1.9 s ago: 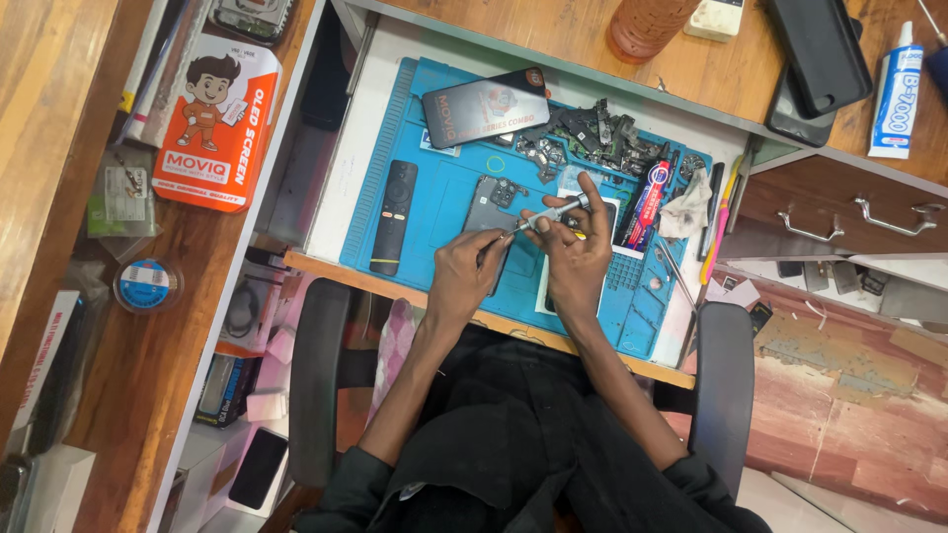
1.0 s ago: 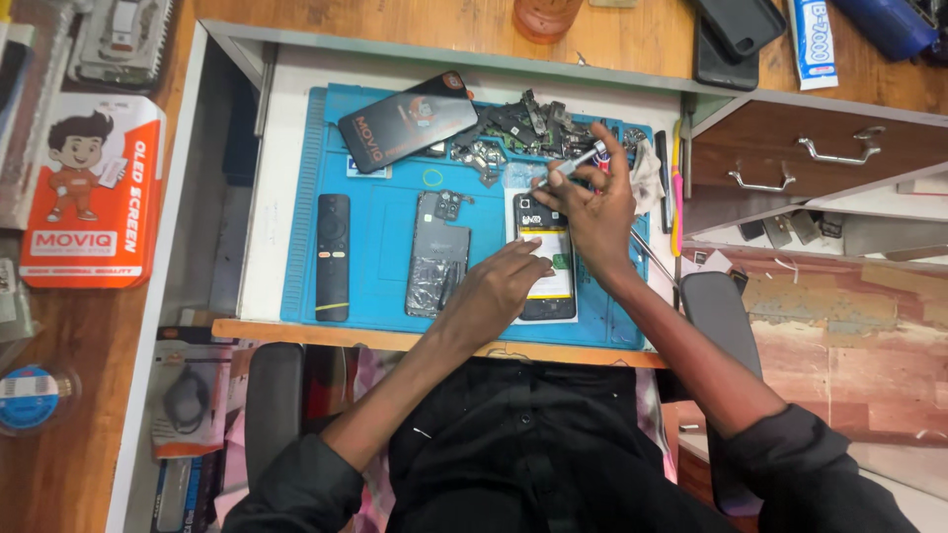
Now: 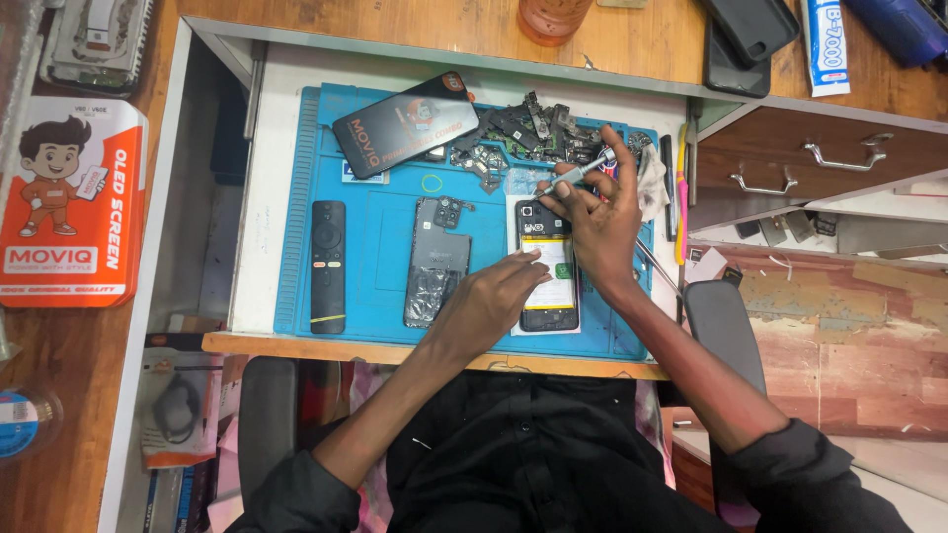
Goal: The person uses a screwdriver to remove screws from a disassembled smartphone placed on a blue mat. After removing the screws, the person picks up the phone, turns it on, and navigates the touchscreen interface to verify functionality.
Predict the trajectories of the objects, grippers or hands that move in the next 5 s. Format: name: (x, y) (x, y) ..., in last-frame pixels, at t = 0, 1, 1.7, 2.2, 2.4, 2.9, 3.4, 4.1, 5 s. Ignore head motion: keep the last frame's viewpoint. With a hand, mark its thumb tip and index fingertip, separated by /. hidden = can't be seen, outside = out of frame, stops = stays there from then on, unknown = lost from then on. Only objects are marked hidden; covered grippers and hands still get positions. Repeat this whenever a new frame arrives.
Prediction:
silver precision screwdriver: (573, 176) (548, 188) (571, 167) (572, 167) (571, 167) (569, 167) (540, 188) (538, 186) (543, 181)
left hand: (530, 286)/(542, 269) (530, 284)/(539, 268) (527, 284)/(541, 269) (527, 284)/(540, 268) (528, 283)/(539, 267) (528, 283)/(539, 267) (525, 283)/(539, 268) (531, 280)/(541, 265) (514, 249)/(513, 236)
right hand: (563, 186)/(610, 131) (553, 199)/(552, 160) (549, 172)/(591, 124) (552, 174)/(594, 121) (550, 173)/(594, 120) (549, 173)/(593, 118) (545, 196)/(537, 159) (558, 202)/(533, 162) (551, 192)/(537, 149)

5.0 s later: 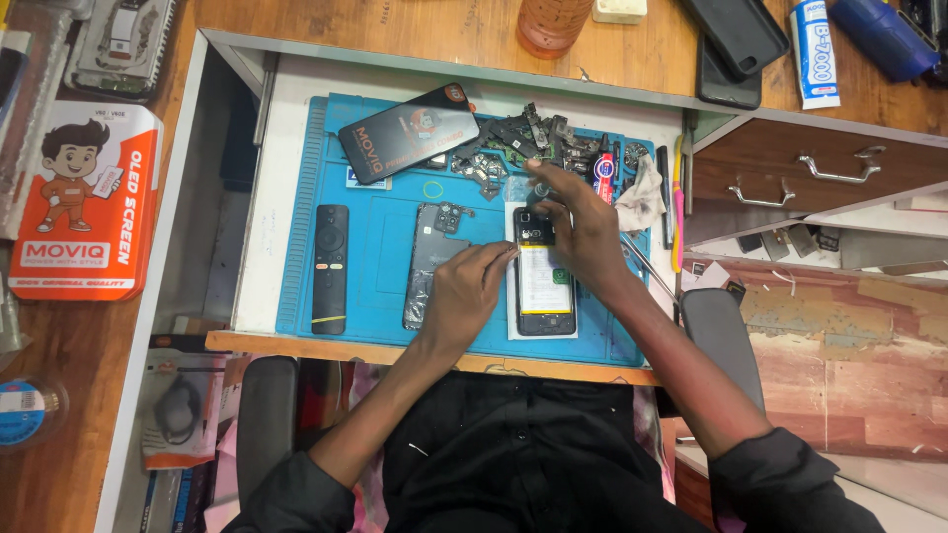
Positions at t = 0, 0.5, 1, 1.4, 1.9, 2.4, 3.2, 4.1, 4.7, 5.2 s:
silver precision screwdriver: (539, 191) (559, 222) (561, 218) (559, 215) (547, 217) (527, 226) (529, 220) (554, 225) (624, 213) (613, 214)
right hand: (547, 202)/(533, 160) (555, 232)/(594, 174) (556, 227)/(595, 169) (556, 223)/(585, 171) (545, 229)/(557, 180) (537, 240)/(518, 208) (537, 245)/(530, 209) (548, 236)/(588, 177) (613, 215)/(669, 169) (604, 221)/(650, 170)

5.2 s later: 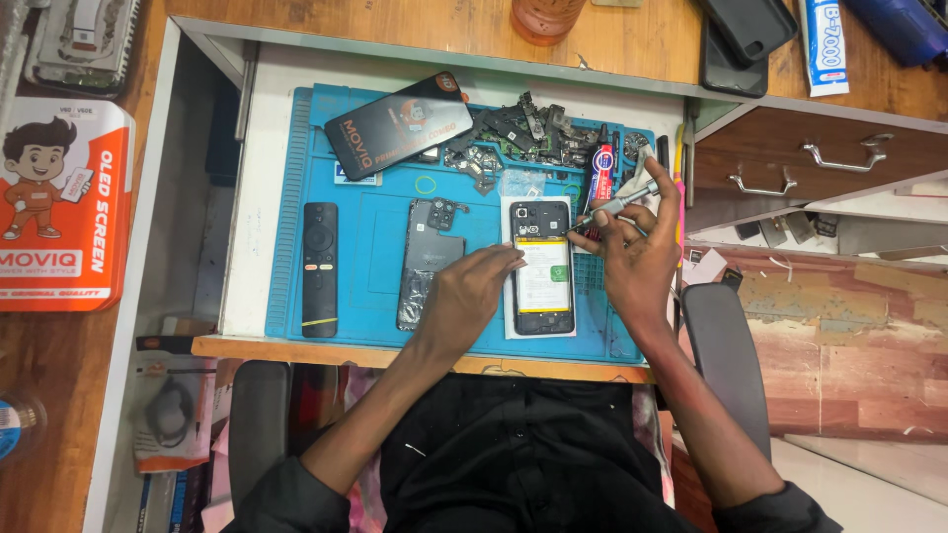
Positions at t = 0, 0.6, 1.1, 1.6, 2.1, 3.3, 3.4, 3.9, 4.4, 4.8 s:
silver precision screwdriver: (613, 207) (608, 210) (599, 213) (581, 222) (588, 214) (573, 231) (570, 232) (568, 233) (579, 227) (616, 169)
right hand: (604, 214)/(652, 161) (604, 221)/(642, 164) (596, 222)/(622, 170) (594, 236)/(580, 204) (591, 227)/(590, 185) (567, 237)/(618, 178) (566, 240)/(611, 183) (557, 245)/(605, 184) (570, 235)/(619, 177) (601, 173)/(650, 119)

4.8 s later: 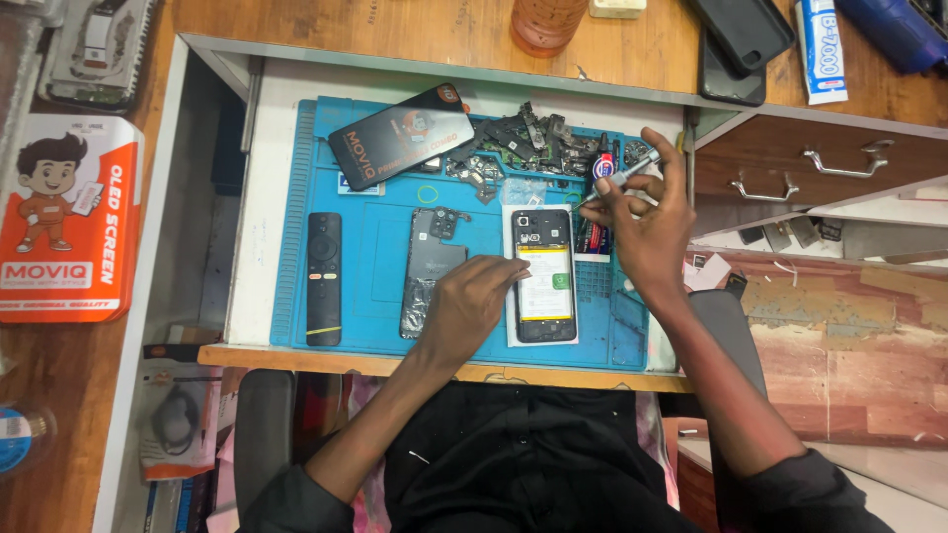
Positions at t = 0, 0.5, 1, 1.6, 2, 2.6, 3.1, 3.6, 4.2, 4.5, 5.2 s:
silver precision screwdriver: (618, 179) (612, 184) (595, 192) (593, 198) (595, 198) (584, 199) (585, 244) (570, 249) (577, 246) (576, 245) (602, 179)
right hand: (602, 183)/(650, 130) (600, 190)/(641, 133) (591, 201)/(599, 153) (585, 210)/(597, 166) (595, 208)/(598, 163) (592, 213)/(589, 166) (576, 255)/(629, 197) (563, 262)/(608, 203) (569, 260)/(617, 198) (569, 258)/(618, 197) (586, 185)/(620, 131)

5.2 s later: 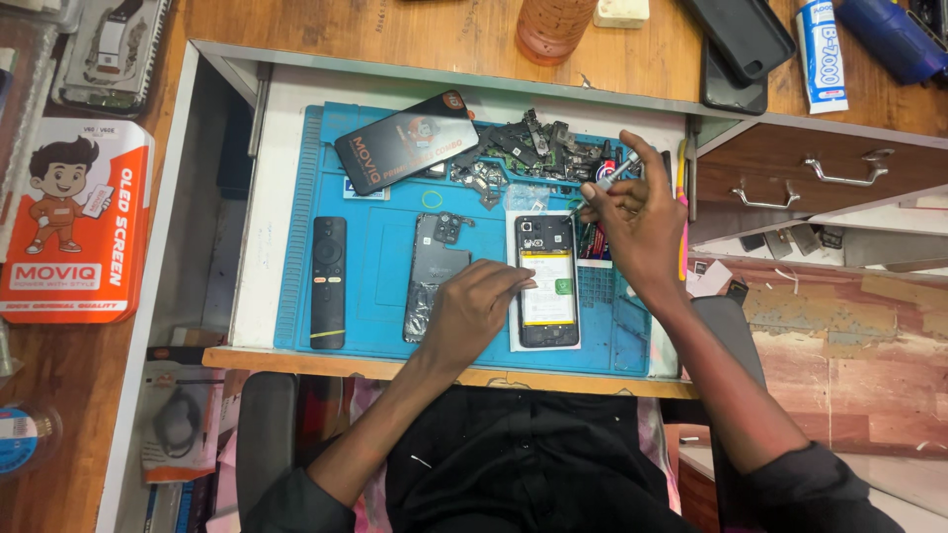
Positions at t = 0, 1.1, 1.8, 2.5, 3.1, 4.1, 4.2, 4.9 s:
silver precision screwdriver: (604, 184) (604, 186) (582, 196) (581, 199) (589, 203) (570, 232) (564, 235) (599, 189)
right hand: (588, 190)/(622, 137) (591, 191)/(628, 137) (573, 209)/(583, 160) (590, 212)/(581, 173) (579, 217)/(595, 168) (563, 247)/(604, 175) (556, 253)/(593, 180) (587, 193)/(625, 143)

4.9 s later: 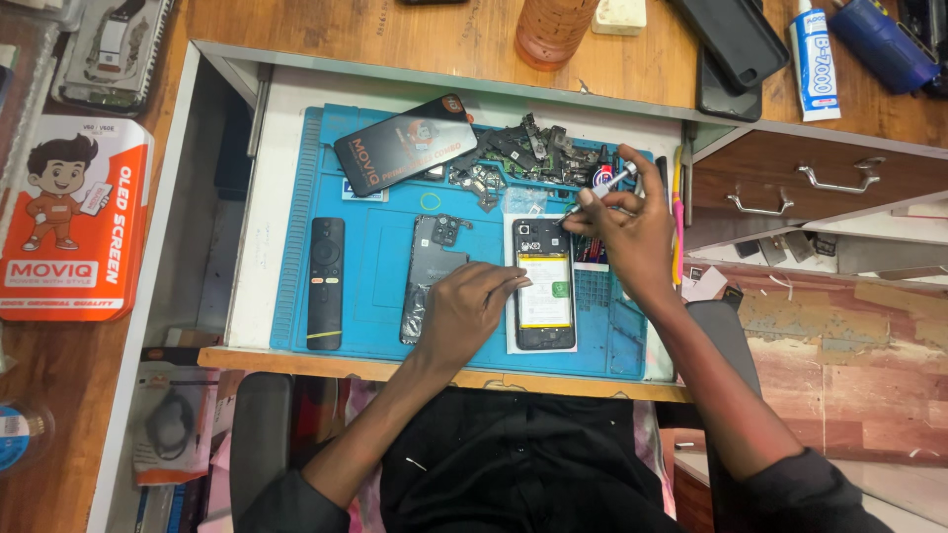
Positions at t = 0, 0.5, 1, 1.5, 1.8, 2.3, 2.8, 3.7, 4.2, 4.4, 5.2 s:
silver precision screwdriver: (598, 192) (584, 187) (582, 189) (576, 193) (581, 191) (574, 193) (566, 205) (562, 206) (561, 232) stops
right hand: (586, 196)/(624, 147) (566, 197)/(605, 143) (565, 198)/(605, 143) (563, 209)/(586, 148) (568, 205)/(601, 144) (566, 208)/(581, 153) (558, 224)/(566, 175) (567, 219)/(560, 181) (556, 246)/(593, 176) (554, 250)/(585, 178) (559, 247)/(596, 176)

